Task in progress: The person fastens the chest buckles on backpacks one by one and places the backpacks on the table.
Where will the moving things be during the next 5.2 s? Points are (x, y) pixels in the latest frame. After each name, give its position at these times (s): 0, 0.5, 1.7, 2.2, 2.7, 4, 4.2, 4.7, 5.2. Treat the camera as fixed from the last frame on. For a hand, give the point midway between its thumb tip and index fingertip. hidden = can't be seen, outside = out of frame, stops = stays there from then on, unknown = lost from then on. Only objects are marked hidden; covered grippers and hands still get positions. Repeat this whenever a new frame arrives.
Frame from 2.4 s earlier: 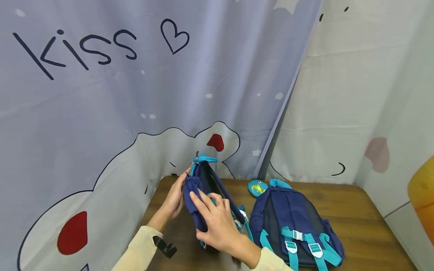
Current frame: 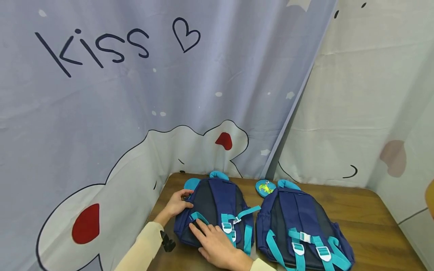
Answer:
left hand: (192, 197) (191, 202) (207, 200) (215, 203) (226, 210) (229, 219) (226, 218) (222, 214) (219, 212)
right hand: (192, 235) (195, 237) (215, 221) (226, 218) (231, 217) (236, 213) (235, 210) (232, 212) (228, 223)

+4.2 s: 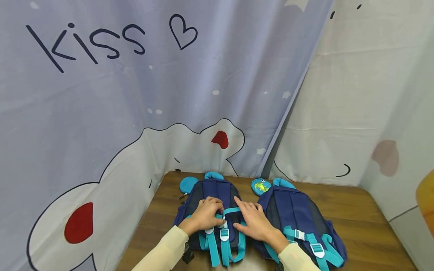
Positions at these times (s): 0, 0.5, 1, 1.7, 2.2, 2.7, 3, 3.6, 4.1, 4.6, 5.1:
left hand: (222, 217) (218, 213) (215, 211) (213, 210) (209, 210) (204, 210) (203, 212) (204, 212) (206, 211) stops
right hand: (231, 209) (227, 210) (223, 222) (219, 224) (216, 224) (213, 225) (213, 224) (211, 216) (211, 209) (211, 213) (213, 213)

